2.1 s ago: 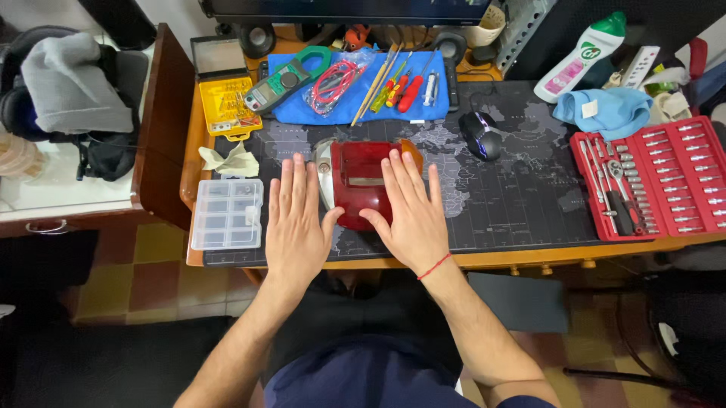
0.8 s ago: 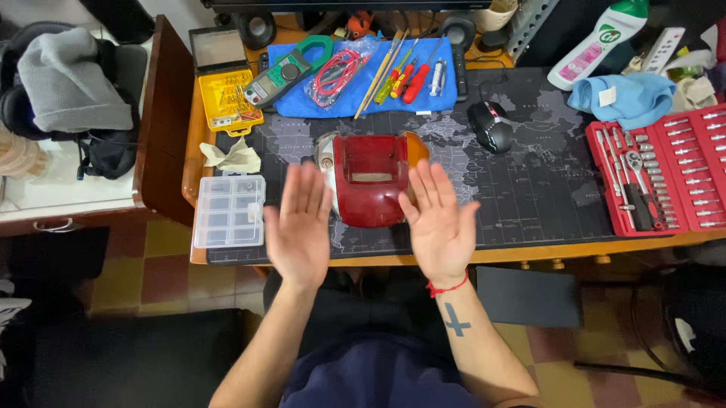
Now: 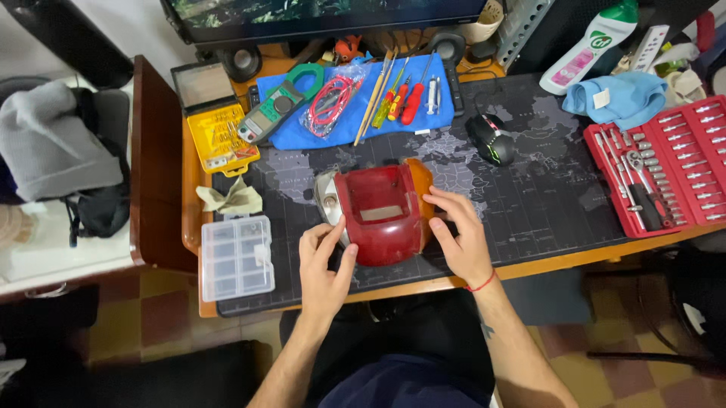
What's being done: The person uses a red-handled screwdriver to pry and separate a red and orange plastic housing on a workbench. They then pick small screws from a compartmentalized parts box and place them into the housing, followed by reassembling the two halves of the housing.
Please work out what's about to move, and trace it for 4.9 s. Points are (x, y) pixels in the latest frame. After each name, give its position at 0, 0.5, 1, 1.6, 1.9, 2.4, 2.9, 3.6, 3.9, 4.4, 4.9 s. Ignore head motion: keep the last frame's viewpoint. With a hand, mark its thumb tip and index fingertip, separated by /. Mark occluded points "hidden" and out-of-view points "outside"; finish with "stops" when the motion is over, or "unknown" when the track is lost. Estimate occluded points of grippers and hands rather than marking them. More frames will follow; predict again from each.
red and orange plastic light housing: (377, 212) (368, 213) (360, 248) (361, 251) (362, 254) (367, 262) (367, 271) (380, 270) stops
red and yellow bit screwdriver: (398, 100) (398, 100) (398, 100) (407, 143) (418, 162) (419, 259) (370, 280) (368, 271) (369, 269) (366, 265) (359, 263)
left hand: (352, 246)/(341, 217) (343, 241)/(332, 218) (318, 254)/(311, 220) (322, 256)/(318, 224) (320, 257)/(320, 224) (321, 262)/(320, 233) (323, 264)/(324, 243) (344, 270)/(337, 240) (358, 278)/(340, 239) (363, 282)/(339, 239) (362, 280)/(346, 232)
right hand: (432, 217)/(424, 196) (426, 205)/(417, 190) (390, 173)/(388, 163) (393, 163)/(388, 153) (411, 160)/(411, 147) (443, 251)/(444, 239) (387, 285)/(390, 274) (383, 279)/(384, 270) (385, 279)/(385, 271) (381, 281)/(381, 273) (367, 290)/(364, 279)

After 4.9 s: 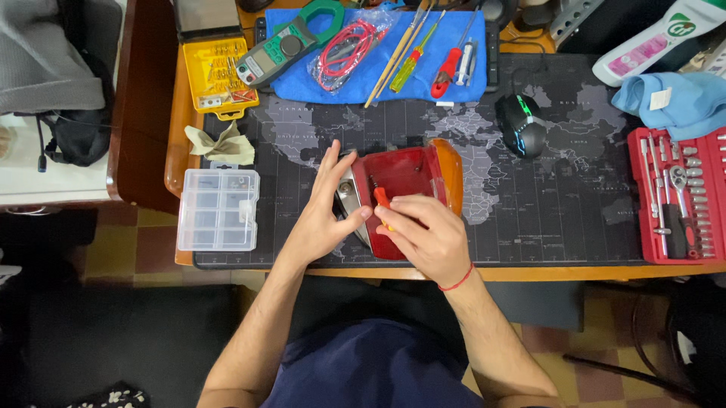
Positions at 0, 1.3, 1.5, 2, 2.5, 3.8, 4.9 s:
red and yellow bit screwdriver: (382, 201) (382, 197) (426, 185) (473, 151) (469, 159) (434, 54) (419, 67)
left hand: (375, 210)/(357, 153) (373, 209)/(357, 153) (373, 208)/(355, 152) (406, 254)/(402, 210) (383, 239)/(384, 205) (359, 220)/(367, 196) (356, 220)/(366, 197)
right hand: (382, 224)/(379, 211) (398, 219)/(375, 215) (434, 197)/(437, 188) (502, 157)/(502, 140) (493, 169)/(504, 151) (423, 79)/(416, 72) (443, 91)/(436, 88)

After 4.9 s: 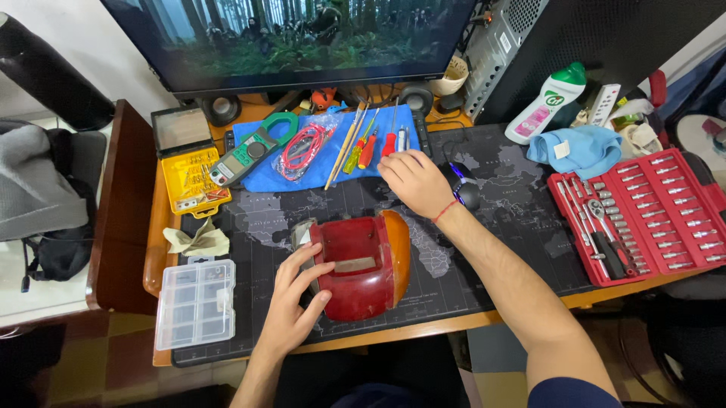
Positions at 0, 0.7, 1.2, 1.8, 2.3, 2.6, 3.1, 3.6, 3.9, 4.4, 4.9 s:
large red-handled screwdriver: (389, 144) (390, 270) (366, 289) (349, 293) (342, 294) stops
left hand: (327, 290)/(334, 268) (340, 298)/(321, 261) (345, 303)/(303, 235) stops
right hand: (386, 170)/(380, 167) (405, 294)/(423, 282) (380, 314)/(392, 305) (358, 329)/(357, 319) (342, 323)/(343, 321) (352, 328)/(342, 334) (343, 325)/(342, 338) (347, 336)/(341, 338) (342, 336)/(334, 348) (335, 340)/(333, 347) (342, 331)/(343, 339)

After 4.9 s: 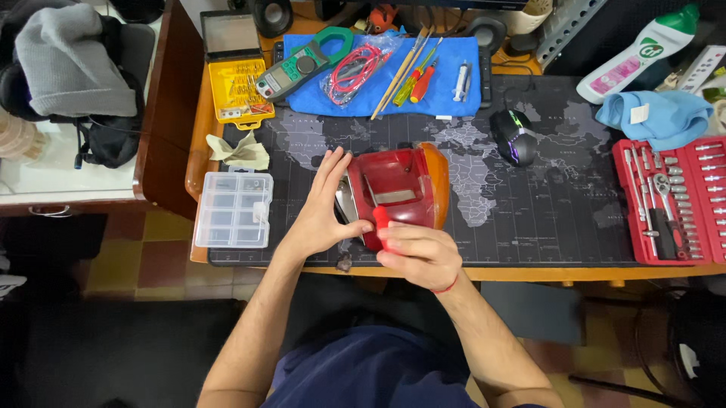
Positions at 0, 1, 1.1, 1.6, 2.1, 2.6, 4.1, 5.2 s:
right hand: (378, 250)/(378, 257) (383, 244)/(384, 246) (381, 258)/(375, 257) (378, 259)/(371, 256) (379, 252)/(375, 251) (383, 246)/(389, 250) (380, 243)/(371, 245) (376, 240)/(368, 245)

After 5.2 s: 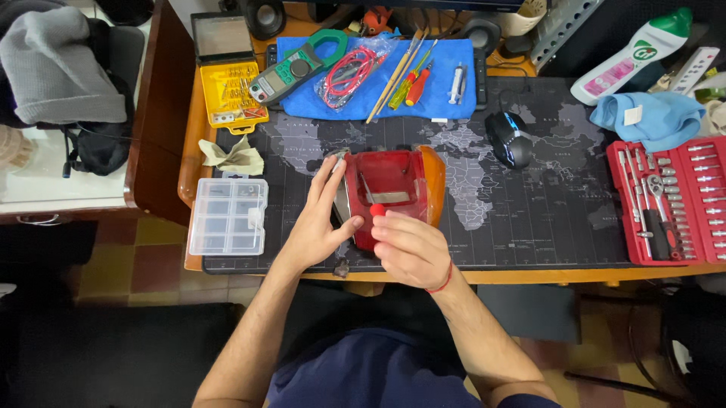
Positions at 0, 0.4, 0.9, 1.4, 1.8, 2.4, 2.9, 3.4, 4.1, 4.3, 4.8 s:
large red-handled screwdriver: (378, 212) (386, 209) (388, 211) (414, 208) (413, 207) (437, 200) (429, 214) (427, 214) (432, 212) (434, 210) (428, 212)
right hand: (374, 247)/(367, 252) (386, 232)/(379, 236) (391, 235)/(386, 235) (420, 229)/(432, 221) (418, 229)/(436, 219) (441, 216)/(470, 210) (419, 235)/(443, 233) (418, 238)/(440, 237) (424, 234)/(450, 233) (427, 234)/(451, 234) (420, 236)/(442, 237)

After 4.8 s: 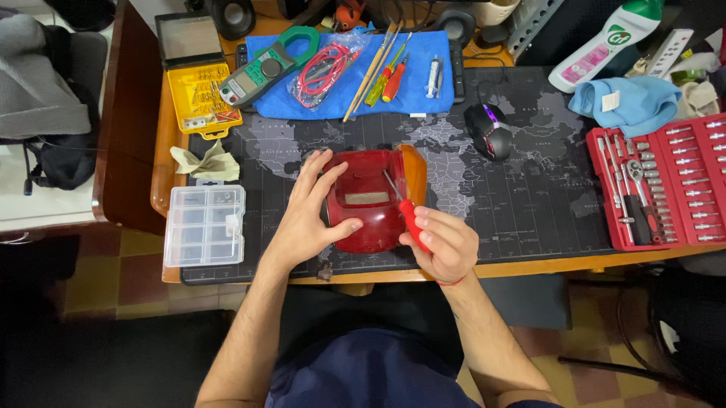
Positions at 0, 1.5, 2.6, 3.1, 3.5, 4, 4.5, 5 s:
left hand: (366, 225)/(347, 165) (364, 224)/(344, 192) stops
right hand: (400, 235)/(422, 235) (389, 244)/(390, 244) (406, 234)/(404, 240) (403, 235)/(402, 241) (405, 237)/(402, 241) (419, 223)/(420, 227) (405, 239)/(394, 242) (396, 235)/(386, 242)

